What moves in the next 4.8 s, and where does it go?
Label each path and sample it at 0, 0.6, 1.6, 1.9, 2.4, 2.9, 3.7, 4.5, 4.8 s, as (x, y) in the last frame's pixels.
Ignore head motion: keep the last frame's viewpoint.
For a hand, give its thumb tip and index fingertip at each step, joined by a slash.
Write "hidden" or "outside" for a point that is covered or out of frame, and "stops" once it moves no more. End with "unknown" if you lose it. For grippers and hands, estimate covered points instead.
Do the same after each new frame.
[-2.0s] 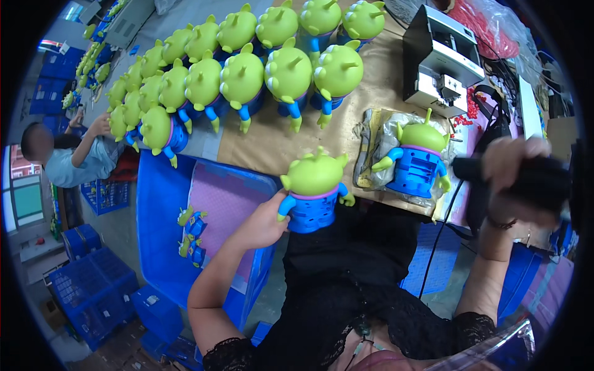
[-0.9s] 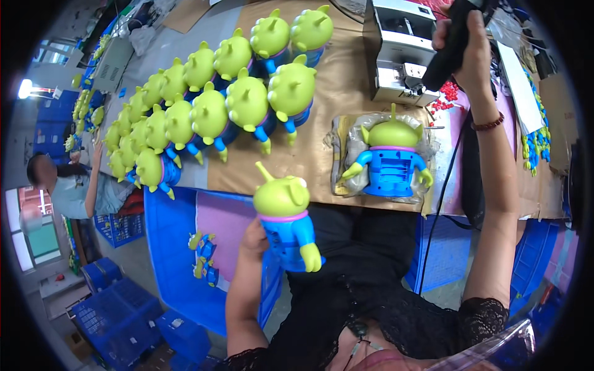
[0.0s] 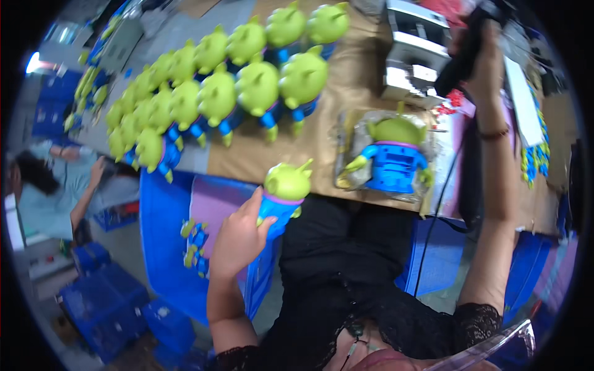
black electric screwdriver: (471, 46) (450, 38) (516, 152) (521, 164) (508, 175) (490, 226) (532, 221) (520, 204) (518, 195)
green and blue alien toy: (283, 197) (294, 229) (322, 233) (322, 231) (321, 230) (360, 236) (362, 237) stops
green and blue alien toy: (395, 156) (395, 156) (395, 156) (395, 156) (395, 156) (395, 156) (406, 169) (195, 147) (194, 147)
left hand: (270, 220)/(259, 191) (273, 240)/(273, 223) (295, 241)/(302, 221) (295, 240)/(301, 221) (295, 239)/(302, 220) (338, 247)/(336, 230) (372, 188)/(360, 173) (213, 169)/(190, 172) (332, 252)/(334, 230)
right hand: (485, 30)/(453, 26) (470, 13)/(441, 10) (559, 194)/(499, 101) (557, 228)/(503, 117) (535, 231)/(493, 138) (485, 236)/(467, 200) unknown

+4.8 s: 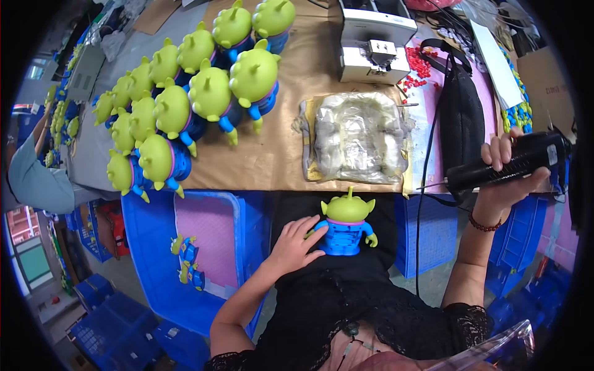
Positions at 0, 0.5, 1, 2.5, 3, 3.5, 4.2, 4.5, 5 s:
black electric screwdriver: (506, 162) (490, 39) (410, 13) (409, 111) (514, 131) (501, 134) (507, 120) (484, 86) outside
green and blue alien toy: (345, 224) (366, 225) (367, 131) (348, 126) (332, 149) (193, 150) stops
green and blue alien toy: (185, 249) (185, 249) (185, 249) (185, 249) (185, 249) (185, 249) (191, 244) (190, 243) (323, 189)
left hand: (317, 247)/(315, 224) (330, 235)/(323, 229) (337, 148)/(320, 146) (339, 161)/(324, 162) (312, 171)/(304, 164) (218, 175)/(205, 171) (203, 240)/(194, 243) (203, 248)/(199, 241) (308, 222)/(349, 181)
right hand: (550, 182)/(515, 127) (522, 62)/(458, 10) outside (404, 126)/(380, 114) unknown

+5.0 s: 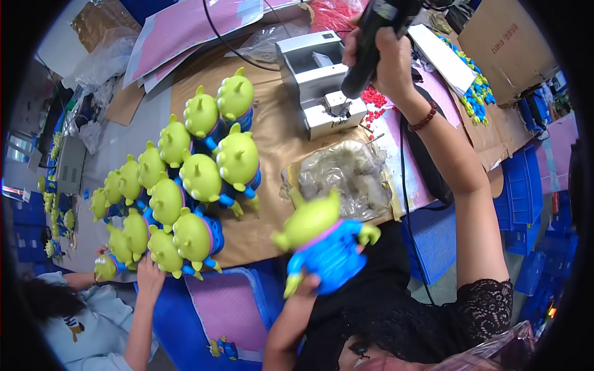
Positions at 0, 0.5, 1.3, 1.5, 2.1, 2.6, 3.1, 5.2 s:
black electric screwdriver: (373, 39) (362, 53) (437, 155) (445, 171) (361, 41) (394, 78) (383, 136) (392, 145)
green and blue alien toy: (197, 237) (197, 237) (197, 237) (197, 237) (197, 237) (199, 238) (184, 262) (135, 225)
green and blue alien toy: (323, 243) (342, 188) (340, 182) (343, 180) (342, 186) stops
left hand: (320, 275)/(343, 228) (320, 249)/(330, 239) (348, 212)/(365, 190) (350, 212)/(368, 189) (222, 258)/(184, 274) (218, 246)/(203, 246) (200, 275)/(187, 277) (322, 213)/(311, 198)
right hand: (381, 27)/(346, 21) (357, 20)/(334, 38) (426, 190)/(396, 158) (437, 222)/(394, 173) (370, 19)/(337, 18) (441, 70)/(332, 60) (396, 202)/(315, 125) (400, 188)/(333, 120)

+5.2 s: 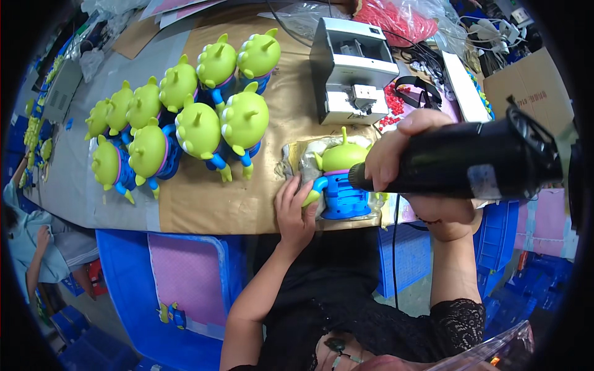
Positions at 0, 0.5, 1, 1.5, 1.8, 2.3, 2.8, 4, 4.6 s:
black electric screwdriver: (455, 160) (419, 188) (440, 48) (479, 127) (485, 202) (462, 238) (435, 57) (417, 66) (428, 71)
left hand: (316, 201)/(309, 183) (323, 204)/(311, 182) (329, 214)/(313, 186) stops
right hand: (460, 205)/(391, 112) (403, 234)/(368, 173) (461, 44)/(414, 22) (511, 140)/(432, 90) (496, 233)/(449, 165) (448, 267)/(425, 231) (455, 51)/(413, 37) (448, 46)/(404, 37) (438, 69)/(405, 48)

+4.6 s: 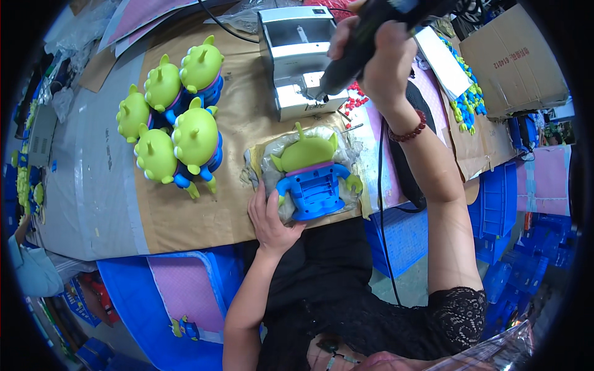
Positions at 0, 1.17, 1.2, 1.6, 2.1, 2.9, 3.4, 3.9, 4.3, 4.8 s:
black electric screwdriver: (365, 42) (348, 51) (346, 55) (355, 63) (312, 54) (176, 141) (170, 141) stops
thin metal screwdriver bit: (354, 128) (354, 128) (354, 128) hidden hidden (349, 116) (331, 109) (317, 104) stops
left hand: (306, 213)/(275, 191) (285, 119)/(271, 109) (288, 119)/(274, 111) (291, 115)/(275, 109) (338, 110)/(305, 64) (277, 204)/(246, 170) (274, 209)/(243, 174) (272, 216)/(239, 181) (268, 213)/(236, 180) (257, 205)/(234, 173)
right hand: (370, 37)/(337, 23) (353, 31)/(319, 33) (356, 21)/(320, 27) (344, 28)/(319, 28) outside (358, 136)/(355, 126) (331, 118)/(330, 111) (324, 110)/(327, 106) stops

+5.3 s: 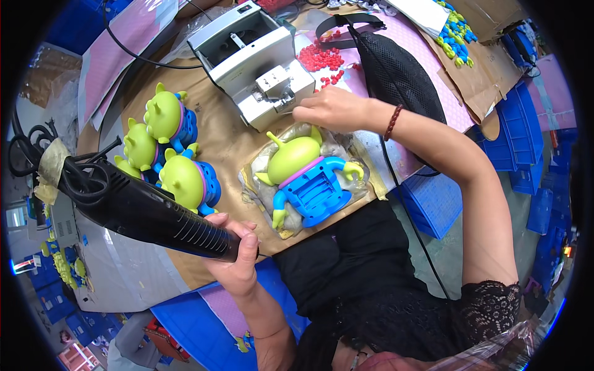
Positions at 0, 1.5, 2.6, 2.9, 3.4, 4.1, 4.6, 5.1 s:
black electric screwdriver: (153, 213) (164, 221) (173, 206) (172, 196) (173, 136) (228, 59) (241, 55) (245, 54)
thin metal screwdriver bit: (288, 113) (306, 97) (299, 96) (288, 95) stops
left hand: (247, 233)/(217, 212) (256, 238)/(221, 216) (277, 234)/(240, 212) (269, 224)/(235, 204) (248, 184)/(222, 168) (256, 106)/(233, 97) (251, 98)/(230, 92) (251, 98)/(231, 90)
right hand: (308, 120)/(305, 114) (319, 105)/(321, 101) (313, 103)/(312, 97) (300, 100)/(300, 95) (302, 103)/(306, 101) (298, 101)/(299, 100) (298, 104)/(305, 99) (306, 103)/(308, 100)

